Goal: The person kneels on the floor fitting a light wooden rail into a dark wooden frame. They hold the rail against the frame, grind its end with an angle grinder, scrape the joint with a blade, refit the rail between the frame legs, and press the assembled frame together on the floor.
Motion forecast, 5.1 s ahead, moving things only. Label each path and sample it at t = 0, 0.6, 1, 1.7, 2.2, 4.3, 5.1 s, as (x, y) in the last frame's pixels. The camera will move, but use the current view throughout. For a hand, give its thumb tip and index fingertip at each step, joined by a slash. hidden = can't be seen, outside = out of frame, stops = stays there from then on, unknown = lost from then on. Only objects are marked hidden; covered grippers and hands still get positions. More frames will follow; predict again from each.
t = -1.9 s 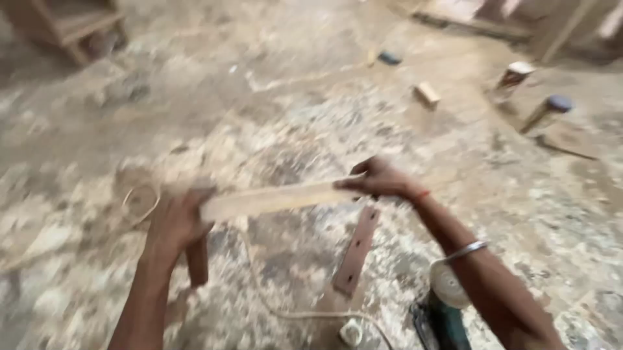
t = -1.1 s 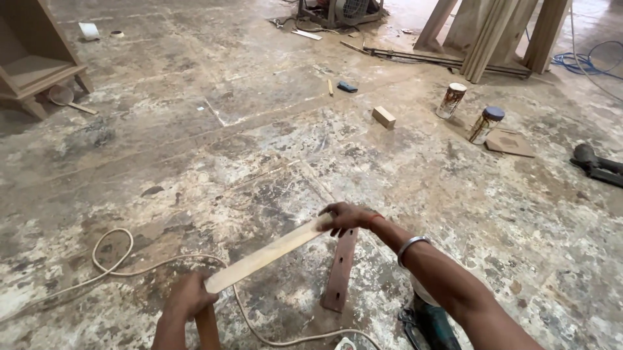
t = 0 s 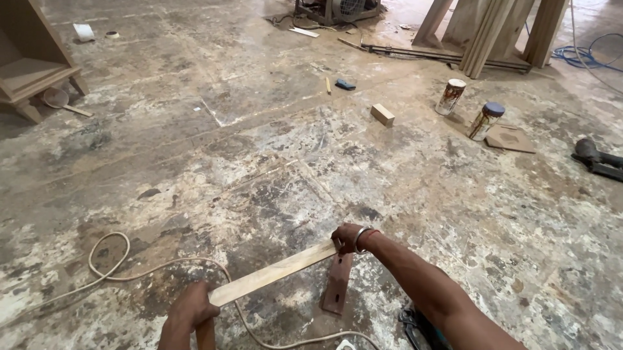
light wooden rail: (274, 271) (270, 274) (264, 269) (269, 267) (268, 271) (250, 241) (252, 244)
dark tapered wooden leg: (205, 332) (201, 341) (200, 343) (202, 342) outside (216, 339) (203, 339)
left hand: (215, 313)/(215, 295) (211, 319)/(207, 302) (209, 319)/(204, 303) (212, 314)/(207, 295) (233, 321)/(204, 304) (217, 300)/(195, 284) (209, 294)/(190, 274)
right hand: (340, 257)/(340, 247) (345, 259)/(338, 240) (345, 263)/(340, 245) (319, 255)/(317, 229) (314, 257)/(308, 232) outside (349, 301)/(329, 272)

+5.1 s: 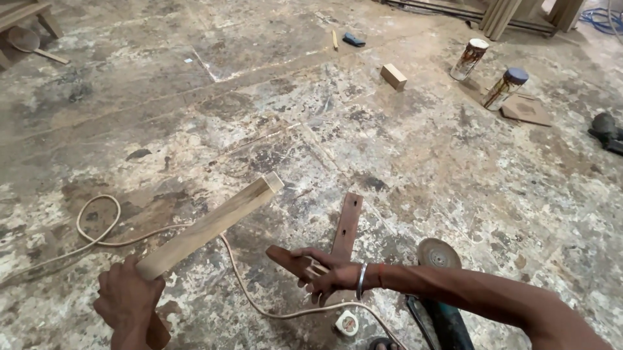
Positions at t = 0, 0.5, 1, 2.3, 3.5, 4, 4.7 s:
light wooden rail: (211, 226) (215, 228) (216, 231) (220, 230) (256, 202) (267, 184) (243, 168)
dark tapered wooden leg: (156, 329) (156, 334) (156, 336) (155, 332) (164, 303) (143, 281) (116, 252)
dark tapered wooden leg: (297, 266) (303, 256) (312, 238) (356, 199) (339, 179) (377, 178) (401, 157)
left hand: (162, 281)/(139, 260) (165, 285)/(137, 259) (166, 287)/(138, 260) (161, 286)/(134, 264) (158, 253)/(111, 223) (143, 224)/(55, 216) (103, 190)/(82, 179)
right hand: (311, 287)/(293, 256) (321, 246)/(297, 247) (329, 238)/(306, 229) (357, 150)/(319, 180) (322, 169)/(320, 163) (360, 156)/(360, 134) (381, 154)/(384, 112)

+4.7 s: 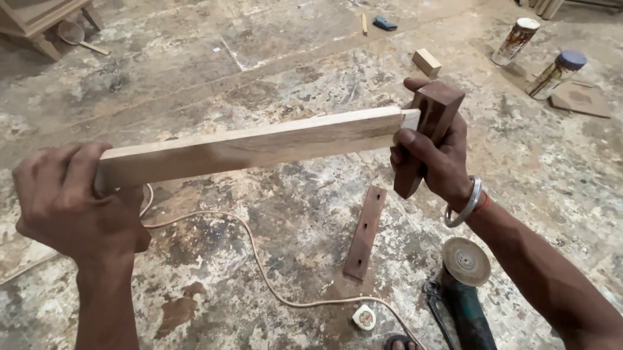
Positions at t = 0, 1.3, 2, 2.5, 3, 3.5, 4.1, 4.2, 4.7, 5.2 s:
light wooden rail: (258, 147) (246, 127) (249, 139) (238, 142) (240, 140) (253, 134) (247, 124) (248, 125) (241, 126) (222, 127)
dark tapered wooden leg: (137, 229) (120, 233) (124, 248) (117, 253) (122, 252) (127, 247) (112, 241) (111, 239) (105, 238) (91, 247)
dark tapered wooden leg: (426, 134) (426, 118) (414, 131) (413, 137) (413, 137) (410, 133) (408, 126) (408, 127) (402, 128) (332, 246)
left hand: (121, 169)/(102, 159) (117, 166)/(78, 153) (103, 163)/(93, 158) (91, 183)/(86, 160) (92, 185)/(90, 160) (87, 162)/(96, 150) (99, 148)/(81, 140) (97, 149)/(80, 139) (97, 147)/(81, 136) (68, 177)/(60, 164)
right hand: (404, 131)/(410, 83) (386, 116)/(409, 71) (379, 129)/(400, 88) (373, 132)/(390, 94) (373, 131)/(391, 94) (380, 124)/(399, 87) (384, 122)/(400, 93) (386, 122)/(400, 96) (380, 125)/(396, 101) (327, 239)/(316, 223)

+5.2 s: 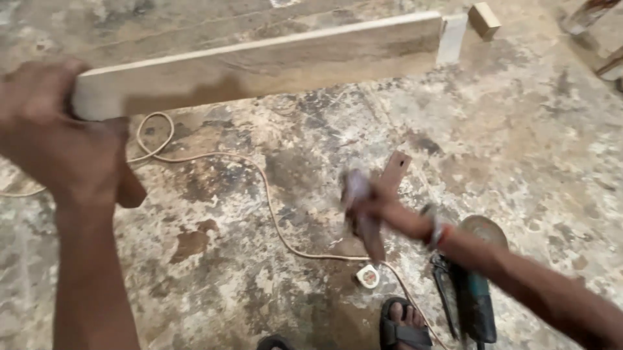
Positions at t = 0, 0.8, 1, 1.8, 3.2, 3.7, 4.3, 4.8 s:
light wooden rail: (268, 66) (286, 259) (292, 266) (305, 304) outside outside outside outside
dark tapered wooden leg: (125, 180) (205, 278) (202, 292) (198, 317) stops
dark tapered wooden leg: (364, 216) (317, 340) stops
teal angle grinder: (474, 287) (474, 287) (474, 287) (474, 287) (453, 284) (448, 301) (439, 289) (375, 294)
left hand: (99, 98)/(91, 81) (207, 249)/(210, 235) (211, 263)/(215, 245) (326, 322)/(316, 279) outside outside outside outside
right hand: (355, 206)/(345, 187) (355, 278)/(357, 254) (358, 274)/(354, 263) (368, 274)/(359, 272) (462, 285)/(446, 290) (459, 301)/(442, 280) (438, 300)/(441, 280) (373, 326)/(384, 276)

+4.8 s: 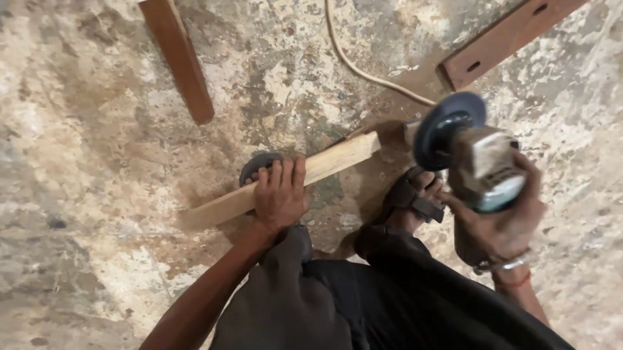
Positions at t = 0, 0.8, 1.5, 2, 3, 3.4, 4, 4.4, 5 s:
light wooden rail: (283, 181) (284, 182) (286, 177) (284, 178) (282, 181) (286, 176) (256, 141) (251, 158) (259, 158)
teal angle grinder: (482, 180) (423, 164) (448, 173) (421, 161) (465, 184) (450, 179) (464, 171) (395, 124) (364, 110)
left hand: (309, 185)/(300, 155) (306, 179)/(300, 156) (307, 181)/(301, 152) (307, 180)/(300, 151) (303, 184)/(297, 160) (301, 182)/(296, 161) (278, 141)/(266, 127) (272, 152)/(264, 138) (281, 151)/(269, 142)
right hand: (440, 201)/(510, 161) (397, 182)/(445, 135) (414, 187)/(468, 147) (396, 180)/(443, 133) (424, 197)/(488, 155) (415, 196)/(473, 152) (421, 185)/(482, 146) (369, 150)/(416, 88) (349, 139)/(381, 76)

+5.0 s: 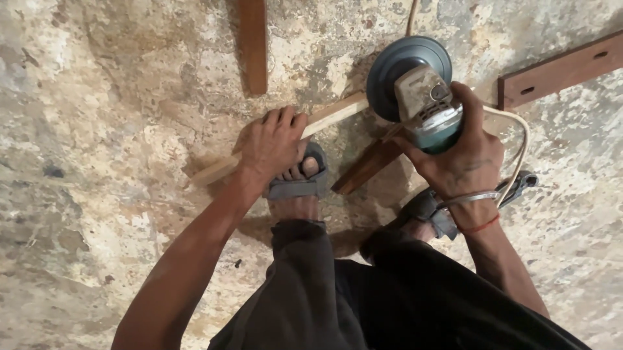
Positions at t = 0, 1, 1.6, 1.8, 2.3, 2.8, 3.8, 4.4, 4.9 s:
light wooden rail: (281, 138) (285, 140) (289, 138) (290, 139) (294, 137) (297, 138) (281, 134) (283, 129) (289, 138)
teal angle grinder: (428, 117) (434, 117) (433, 109) (431, 106) (470, 107) (435, 86) (463, 99) (431, 96) (446, 102)
left hand: (306, 135)/(296, 123) (307, 133)/(300, 123) (309, 133)/(303, 122) (309, 131)/(302, 122) (305, 135)/(321, 102) (303, 139)/(328, 98) (313, 126)/(305, 114) (315, 121)/(305, 110) (311, 129)/(308, 122)
right hand: (398, 141)/(456, 87) (404, 140)/(461, 86) (402, 132)/(458, 77) (406, 132)/(456, 76) (428, 132)/(496, 76) (408, 118)/(461, 54) (422, 124)/(491, 66) (405, 120)/(460, 64) (413, 127)/(476, 68)

